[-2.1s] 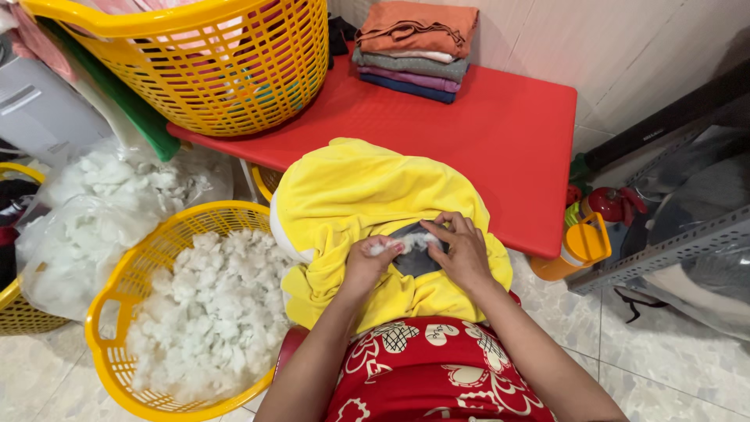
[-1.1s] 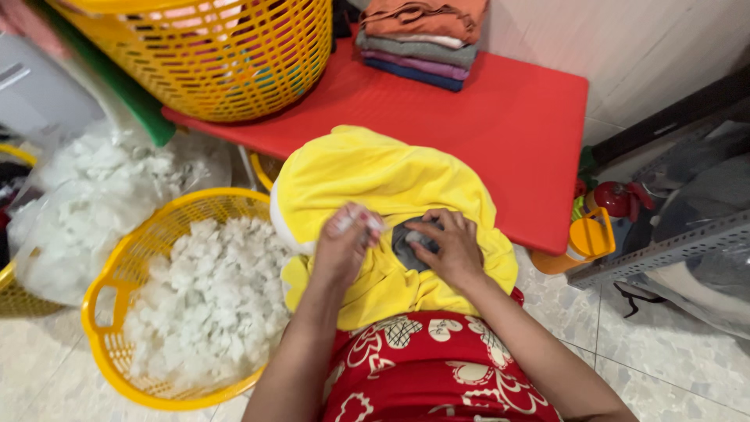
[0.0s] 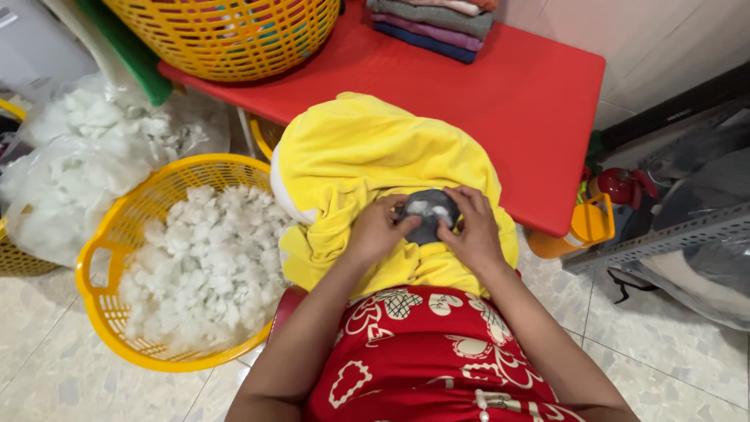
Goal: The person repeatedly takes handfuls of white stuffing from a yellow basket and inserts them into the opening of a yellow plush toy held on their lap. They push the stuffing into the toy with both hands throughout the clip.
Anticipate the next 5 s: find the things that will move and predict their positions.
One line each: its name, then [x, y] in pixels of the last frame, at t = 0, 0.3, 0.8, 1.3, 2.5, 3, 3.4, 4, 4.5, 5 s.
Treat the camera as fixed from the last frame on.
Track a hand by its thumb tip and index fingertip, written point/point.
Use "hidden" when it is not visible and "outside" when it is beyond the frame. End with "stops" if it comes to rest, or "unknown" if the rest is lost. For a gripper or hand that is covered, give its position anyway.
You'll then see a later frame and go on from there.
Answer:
tuft of white stuffing: hidden hidden [470, 171] [462, 173] [503, 179] [440, 196] [404, 169] [433, 193] [495, 170] [360, 178]
left hand: [417, 219]/[406, 200] [429, 231]/[407, 184] [457, 201]/[435, 156] [456, 202]/[440, 156] [443, 207]/[431, 169] [429, 194]/[429, 189] [396, 170]/[400, 164] [424, 205]/[414, 184] [411, 190]/[408, 170] [362, 173]/[363, 158]
right hand: [441, 224]/[446, 191] [445, 208]/[445, 199] [491, 167]/[481, 168] [498, 175]/[508, 152] [505, 182]/[503, 171] [454, 200]/[452, 187] [461, 196]/[455, 187] [431, 211]/[431, 178] [500, 175]/[488, 177] [431, 210]/[436, 169]

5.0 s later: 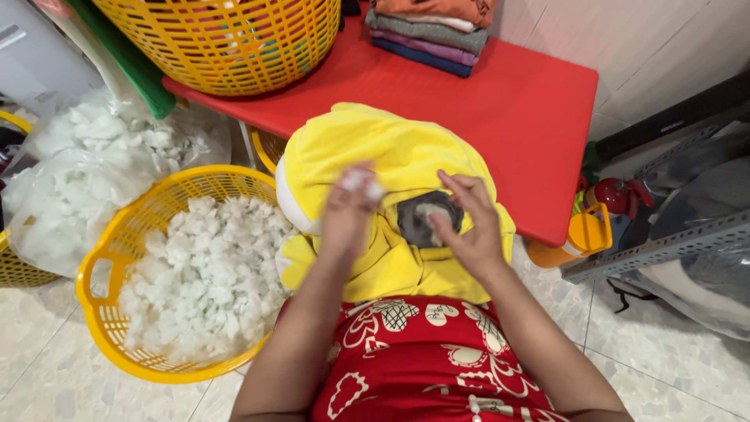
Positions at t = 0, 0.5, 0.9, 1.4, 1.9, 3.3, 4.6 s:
tuft of white stuffing: hidden [442, 214] [473, 204] [530, 195] [448, 214] [501, 204] [470, 228]
left hand: [366, 181]/[367, 166] [231, 190]/[205, 193] [455, 249]/[443, 200] [460, 233]/[454, 191] [442, 223]/[445, 215] [430, 221]/[442, 212] [449, 232]/[452, 204]
right hand: [433, 218]/[439, 178] [443, 218]/[436, 203] [485, 191]/[477, 185] [537, 188]/[529, 180] [458, 219]/[450, 199] [498, 198]/[485, 203] [455, 234]/[468, 211]

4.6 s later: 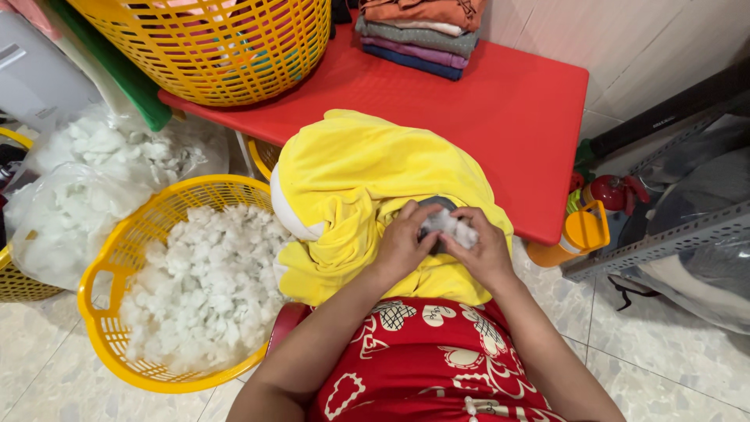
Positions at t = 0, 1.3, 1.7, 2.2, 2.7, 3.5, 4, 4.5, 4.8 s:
tuft of white stuffing: [458, 231] [420, 216] [299, 260] hidden hidden hidden hidden hidden hidden
left hand: [438, 236]/[439, 208] [381, 204]/[409, 201] [295, 243]/[298, 233] [181, 291]/[169, 294] [402, 246]/[404, 230] [437, 239]/[404, 206] [413, 251]/[399, 212] [429, 249]/[386, 183] [418, 230]/[402, 195]
right hand: [444, 238]/[455, 215] [417, 214]/[413, 210] [307, 302]/[276, 242] [413, 218]/[408, 192] [461, 231]/[462, 214] [443, 232]/[447, 205] [451, 239]/[455, 205] [447, 233]/[451, 195] [442, 231]/[453, 192]

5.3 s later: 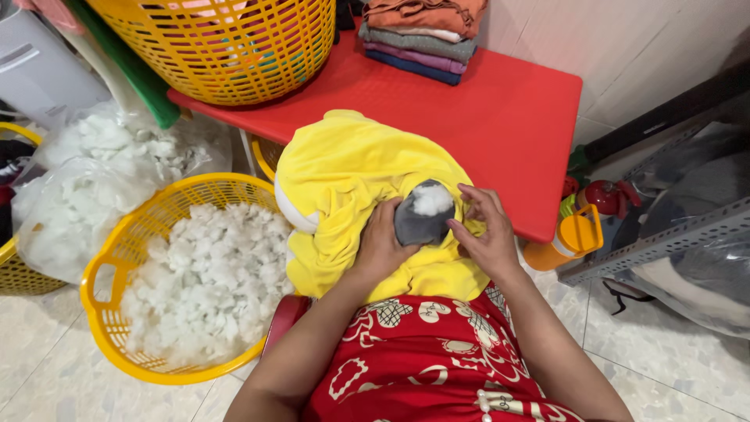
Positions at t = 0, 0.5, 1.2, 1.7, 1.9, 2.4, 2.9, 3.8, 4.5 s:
tuft of white stuffing: [431, 199] [422, 201] [424, 205] [426, 205] [430, 205] [430, 204] [496, 174] [414, 205] [381, 204]
left hand: [421, 243]/[401, 197] [427, 241]/[395, 185] [422, 246]/[400, 187] [424, 247]/[402, 189] [444, 237]/[429, 186] [452, 223]/[443, 189] [448, 226]/[436, 182] [407, 204]/[409, 198] [387, 201]/[394, 188]
right hand: [449, 224]/[459, 188] [431, 216]/[434, 190] [454, 205]/[453, 200] [458, 204]/[456, 198] [457, 207]/[455, 197] [457, 199]/[452, 195] [515, 178]/[511, 181] [434, 219]/[433, 187] [475, 187]/[460, 179]

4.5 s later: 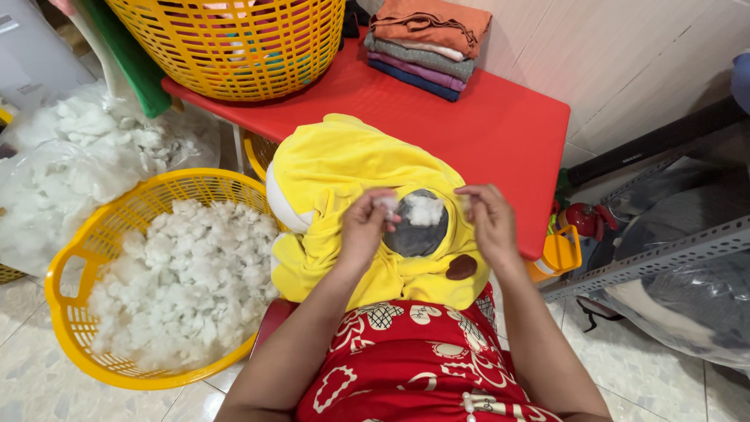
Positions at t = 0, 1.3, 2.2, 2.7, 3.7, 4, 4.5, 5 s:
tuft of white stuffing: [386, 207] [469, 212] [393, 225] [198, 225] hidden hidden hidden hidden
tuft of white stuffing: hidden hidden hidden hidden [416, 219] [416, 219] [416, 219] [441, 210]
left hand: [385, 208]/[392, 196] [432, 248]/[443, 236] [411, 226]/[409, 209] [207, 221]/[194, 211] [418, 253]/[394, 229] [414, 257]/[398, 227] [428, 256]/[416, 212] [434, 262]/[417, 208]
right hand: [471, 199]/[457, 191] [487, 207]/[481, 201] [393, 259]/[416, 191] [423, 233]/[436, 189] [415, 236]/[417, 203] [417, 235]/[417, 210] [444, 230]/[452, 200] [453, 222]/[453, 214]

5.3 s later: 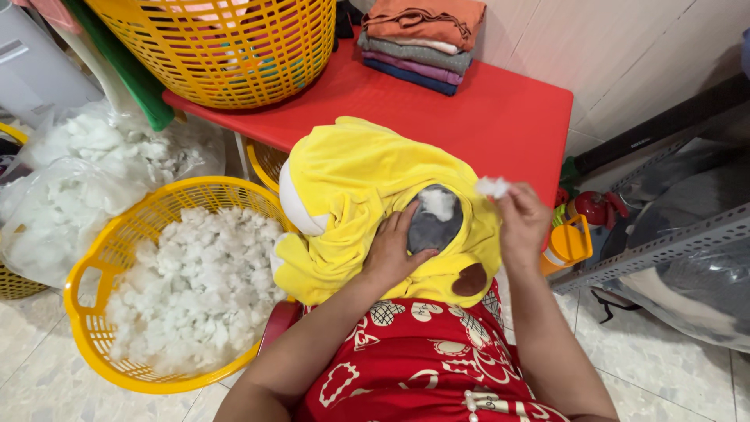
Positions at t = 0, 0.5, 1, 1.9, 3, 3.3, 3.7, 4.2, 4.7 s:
tuft of white stuffing: [492, 188] [401, 221] [408, 233] [403, 199] [404, 210] [404, 213] [404, 215] [422, 207] [399, 209]
left hand: [436, 255]/[416, 200] [409, 226]/[411, 210] [420, 238]/[418, 230] [411, 196]/[411, 182] [409, 215]/[411, 196] [409, 217]/[412, 198] [409, 220]/[412, 200] [420, 221]/[419, 193] [400, 213]/[406, 200]
right hand: [497, 195]/[493, 186] [437, 225]/[432, 202] [430, 204]/[443, 197] [442, 235]/[439, 227] [446, 231]/[444, 218] [439, 224]/[432, 204] [463, 224]/[457, 217] [440, 221]/[438, 193] [443, 225]/[435, 196]

